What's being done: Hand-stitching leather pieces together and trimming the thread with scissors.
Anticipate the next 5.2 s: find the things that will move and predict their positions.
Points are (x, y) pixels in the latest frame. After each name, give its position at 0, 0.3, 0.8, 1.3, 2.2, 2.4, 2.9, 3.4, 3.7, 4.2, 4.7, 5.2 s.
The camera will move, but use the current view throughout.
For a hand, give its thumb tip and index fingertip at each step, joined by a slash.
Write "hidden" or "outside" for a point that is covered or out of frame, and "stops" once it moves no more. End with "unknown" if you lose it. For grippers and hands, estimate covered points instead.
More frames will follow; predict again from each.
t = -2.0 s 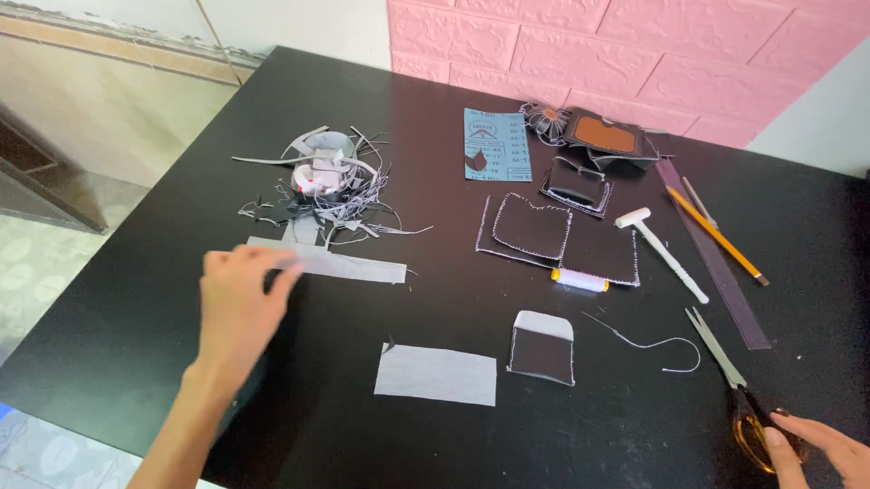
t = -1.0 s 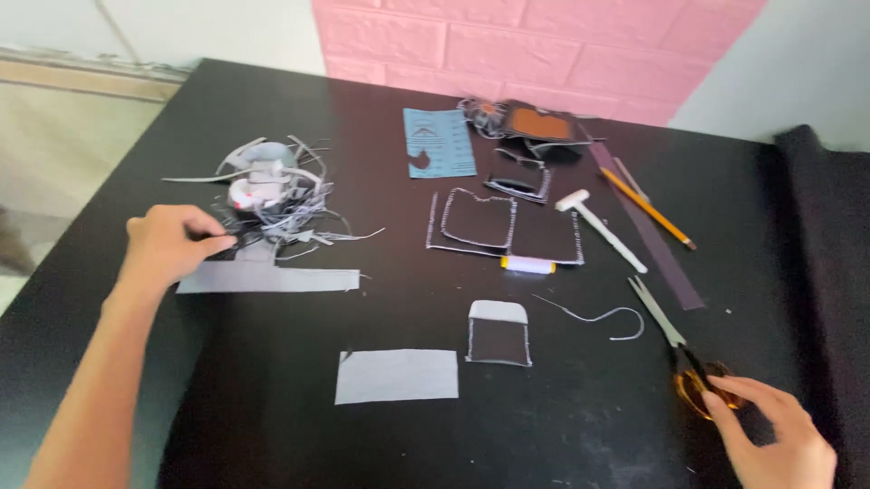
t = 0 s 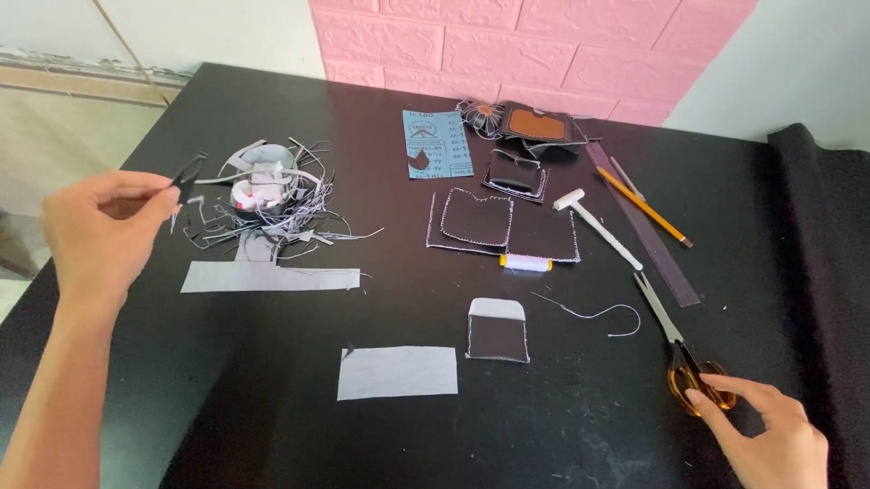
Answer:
orange-handled scissors: (676, 340) (676, 340) (676, 340) (675, 337) (684, 371) (614, 313) (526, 319) (532, 320) (527, 323) (528, 322) (525, 321) (526, 338)
dark leather scrap with a cut-out hole: (182, 182) (177, 187) (195, 219) (303, 199) (487, 228) (516, 242) (523, 256) (540, 273) (534, 277) (535, 275) stops
left hand: (171, 196)/(171, 186) (166, 195)/(166, 187) (175, 214)/(188, 195) (290, 221)/(268, 182) (460, 257)/(452, 226) (483, 261)/(481, 237) (496, 285)/(492, 266) (511, 306)/(508, 295) (511, 308)/(509, 297) (509, 306)/(505, 296) (500, 301)/(497, 292) (512, 307)/(514, 305)
right hand: (695, 397)/(705, 379) (697, 397)/(708, 367) (699, 386)/(710, 363) (697, 388)/(707, 368) (647, 437)/(643, 397) (593, 354)/(557, 356) (551, 373)/(471, 352) (545, 384)/(504, 381) (543, 380)/(482, 365) (549, 384)/(504, 389) (537, 388)/(520, 403) (509, 385)/(510, 392)

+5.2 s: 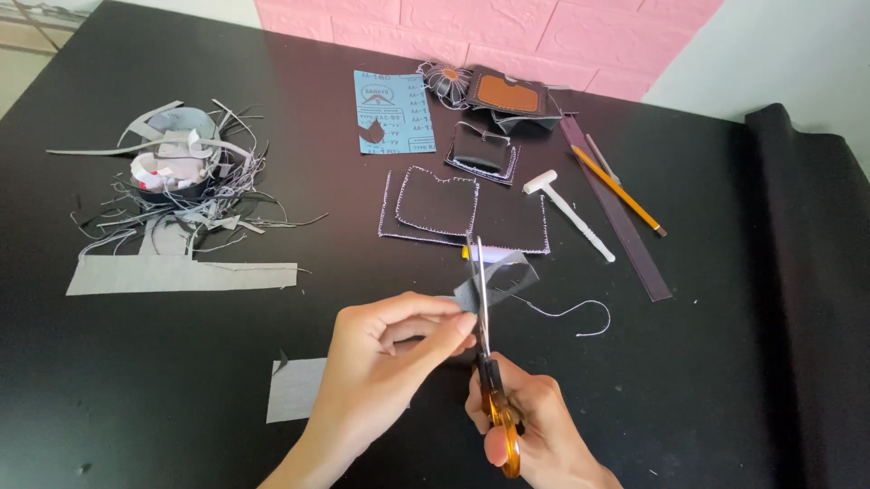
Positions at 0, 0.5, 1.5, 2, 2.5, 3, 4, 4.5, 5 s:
dark leather scrap with a cut-out hole: (498, 283) (506, 293) (486, 321) (484, 320) (481, 321) (482, 325) hidden hidden hidden
left hand: (468, 325)/(472, 319) (460, 317)/(465, 313) (442, 299)/(446, 301) (456, 310)/(462, 314) (453, 307)/(460, 304) (451, 315)/(456, 315) (440, 307)/(447, 310) (455, 310)/(460, 308) (448, 317)/(452, 323)
right hand: (466, 400)/(467, 409) (461, 402)/(473, 423) (462, 414)/(480, 434) (464, 412)/(492, 434) (454, 407)/(483, 432) (454, 411)/(474, 435) (471, 425)/(488, 432) (459, 414)/(493, 428) (463, 427)/(491, 437)

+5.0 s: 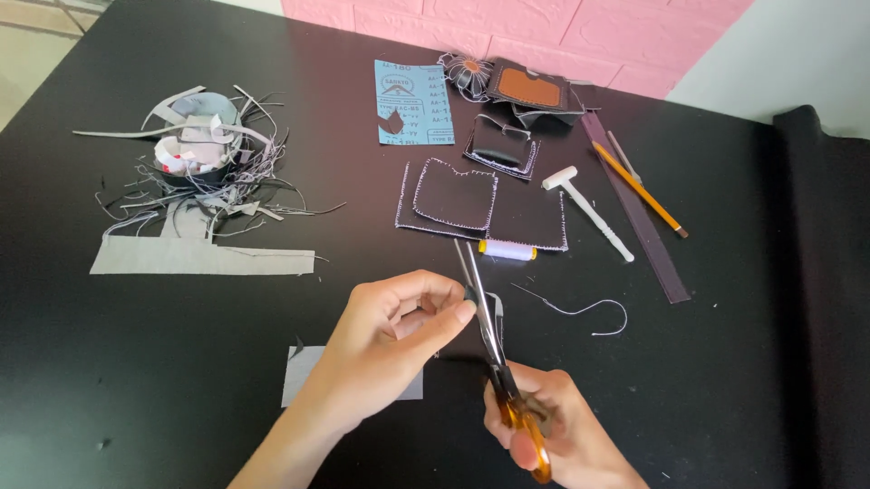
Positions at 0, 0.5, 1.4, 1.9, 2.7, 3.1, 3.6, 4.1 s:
left hand: (468, 309)/(470, 316) (458, 315)/(460, 332) (478, 309)/(484, 309) (473, 310)/(479, 305) (474, 314)/(477, 324) (471, 316)/(469, 328) (467, 311)/(473, 315) (472, 299)/(481, 302)
right hand: (479, 420)/(506, 431) (486, 428)/(519, 444) (475, 407)/(508, 416) (487, 407)/(508, 427) (512, 406)/(499, 428) (499, 414)/(509, 432) (491, 411)/(516, 431) (494, 414)/(508, 429)

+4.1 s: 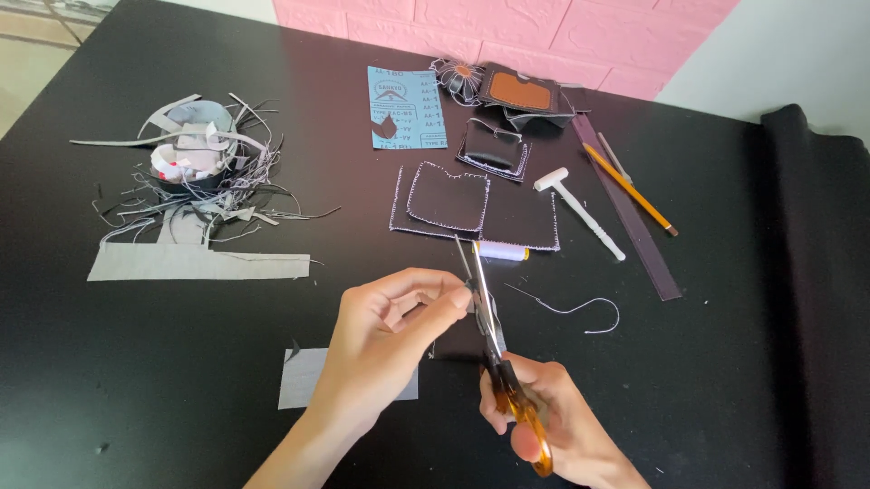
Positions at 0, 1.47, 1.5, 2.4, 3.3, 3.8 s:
orange-handled scissors: (496, 349) (498, 352) (498, 353) (499, 359) (494, 359) (457, 353)
tiny round dark leather piece: (469, 289) (476, 302) (476, 302) (469, 309) (461, 308) (417, 304)
left hand: (462, 297)/(472, 300) (469, 313)/(480, 317) (469, 313)/(479, 318) (460, 322)/(468, 324) (453, 314)/(461, 320) (409, 308)/(423, 314)
right hand: (485, 411)/(500, 426) (496, 411)/(506, 418) (498, 413)/(506, 418) (512, 418)/(518, 425) (539, 433)/(508, 428) (505, 421)/(505, 419)

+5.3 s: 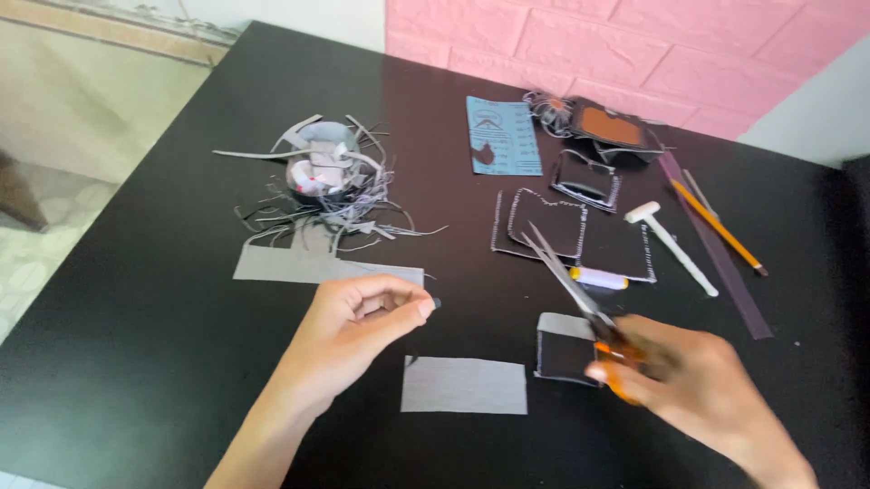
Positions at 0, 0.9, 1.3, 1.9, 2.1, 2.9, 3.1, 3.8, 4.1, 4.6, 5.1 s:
orange-handled scissors: (593, 312) (717, 403) (784, 409) stops
small stitched leather pouch with grey flap: (568, 349) (568, 349) (568, 349) (573, 350) (572, 350) (614, 342) (617, 340) (626, 331) (624, 329) (627, 330) (634, 342)
tiny round dark leather piece: (435, 303) (569, 351) (565, 353) hidden hidden (619, 333) (620, 342) (626, 340) (624, 340) (616, 338) (624, 348)
left hand: (428, 308)/(436, 305) (564, 347)/(566, 362) (560, 348)/(559, 365) (551, 381)/(538, 333) (546, 383)/(532, 330) (613, 357)/(604, 340) (618, 358)/(612, 338) (616, 344)/(598, 362) (620, 344)/(620, 337) (618, 343)/(614, 332) (628, 354)/(622, 343)
right hand: (595, 377)/(599, 356) (749, 445)/(749, 406) (754, 401)/(750, 373) (590, 357)/(584, 335) (591, 357)/(588, 341) (624, 342)/(625, 324) (622, 348)/(628, 322) (638, 351)/(636, 339) (635, 351)/(642, 339) (670, 340)/(678, 302) (661, 341)/(678, 287)

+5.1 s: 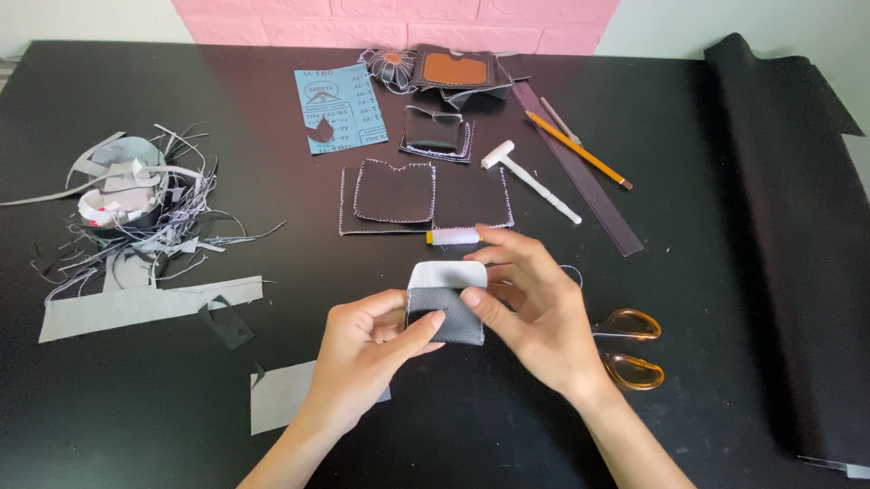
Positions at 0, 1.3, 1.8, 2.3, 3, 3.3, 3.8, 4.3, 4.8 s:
small stitched leather pouch with grey flap: (446, 304) (450, 326) (453, 326) (451, 325) (443, 318) (442, 318) (441, 317) (440, 314) (454, 317)
right hand: (467, 297)/(477, 234) (462, 317)/(455, 290) (463, 317)/(456, 296) (459, 315)/(455, 293) (465, 302)/(451, 287) (463, 309)/(450, 287) (460, 309)/(447, 287) (466, 297)/(450, 273) (486, 285)/(496, 278)

